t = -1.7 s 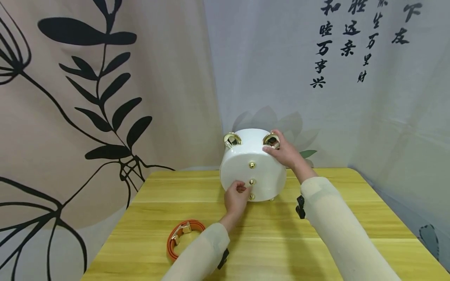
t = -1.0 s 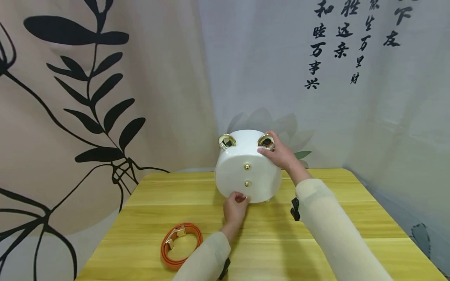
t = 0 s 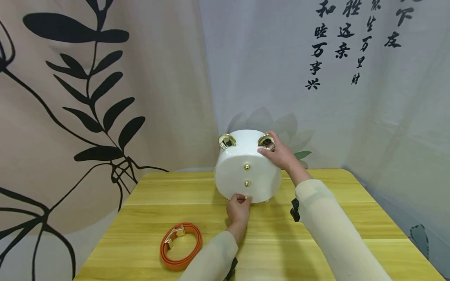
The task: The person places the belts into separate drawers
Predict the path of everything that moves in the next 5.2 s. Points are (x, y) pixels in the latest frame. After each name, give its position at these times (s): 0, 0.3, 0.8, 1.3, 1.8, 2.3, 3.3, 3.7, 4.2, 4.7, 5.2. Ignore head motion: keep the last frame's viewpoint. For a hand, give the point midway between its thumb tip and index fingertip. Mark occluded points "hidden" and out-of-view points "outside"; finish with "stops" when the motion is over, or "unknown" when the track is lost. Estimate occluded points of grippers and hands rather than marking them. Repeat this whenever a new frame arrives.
white drawer with gold knob: (250, 197) (249, 197) (250, 197) (250, 198) (249, 198) (249, 201) (249, 208) (249, 211) (250, 217) (250, 222) (250, 225)
left hand: (245, 198) (244, 198) (245, 198) (245, 199) (245, 201) (244, 204) (245, 215) (246, 219) (247, 225) (246, 232) (246, 235)

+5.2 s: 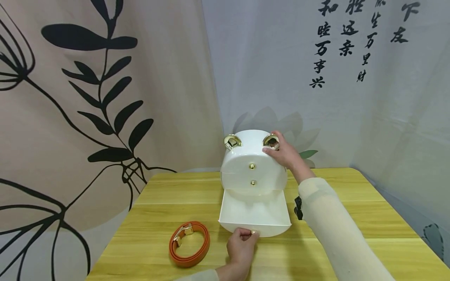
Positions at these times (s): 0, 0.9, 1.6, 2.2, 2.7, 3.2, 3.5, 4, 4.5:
left hand: (252, 233) (248, 232) (241, 216) (210, 200) (189, 205) (176, 221) (175, 231) (176, 236) (180, 235)

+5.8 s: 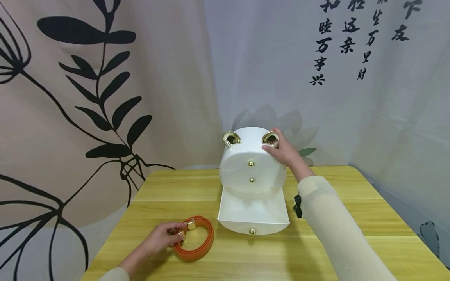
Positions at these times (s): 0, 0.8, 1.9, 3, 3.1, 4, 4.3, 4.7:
coiled orange belt: (193, 238) (195, 237) (191, 230) (193, 232) (193, 231) (195, 227) (193, 219) (193, 208)
left hand: (182, 231) (182, 227) (174, 224) (180, 233) (180, 233) (185, 234) (184, 227) (184, 215)

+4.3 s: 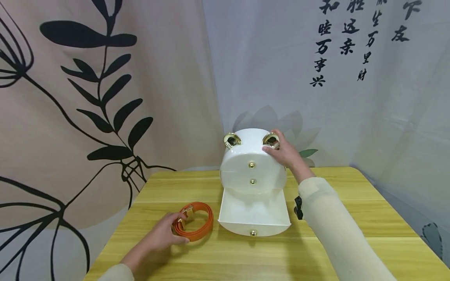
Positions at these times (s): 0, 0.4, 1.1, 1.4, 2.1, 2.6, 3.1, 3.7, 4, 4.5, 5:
coiled orange belt: (194, 221) (194, 209) (205, 199) (214, 198) (238, 200) (248, 204) (253, 206) (256, 207) (257, 207) stops
left hand: (185, 229) (185, 216) (194, 206) (203, 205) (226, 206) (237, 210) (242, 212) (246, 213) (247, 213) (246, 212) (246, 206)

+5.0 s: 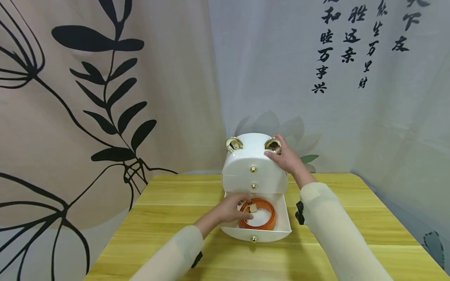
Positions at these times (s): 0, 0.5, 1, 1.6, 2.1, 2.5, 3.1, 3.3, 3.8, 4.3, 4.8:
white drawer with gold knob: (255, 232) (255, 232) (255, 232) (255, 232) (255, 232) (255, 232) (256, 232) (256, 229) (257, 222) (257, 218) (255, 215)
left hand: (248, 209) (245, 206) (243, 213) (243, 233) (246, 244) (249, 240) (251, 240) (251, 238) (253, 230) (254, 226) (251, 221)

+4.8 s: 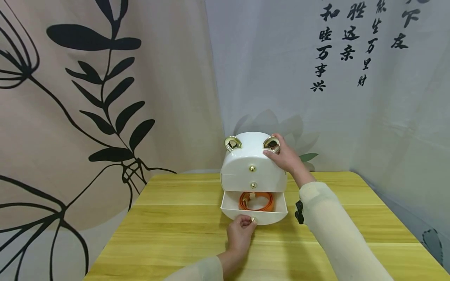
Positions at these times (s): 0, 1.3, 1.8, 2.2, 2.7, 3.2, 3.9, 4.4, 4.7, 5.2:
white drawer with gold knob: (255, 215) (255, 203) (254, 202) (255, 201) (255, 199) (255, 199) stops
left hand: (251, 221) (251, 209) (251, 206) (251, 205) (251, 203) (251, 203) (251, 200) stops

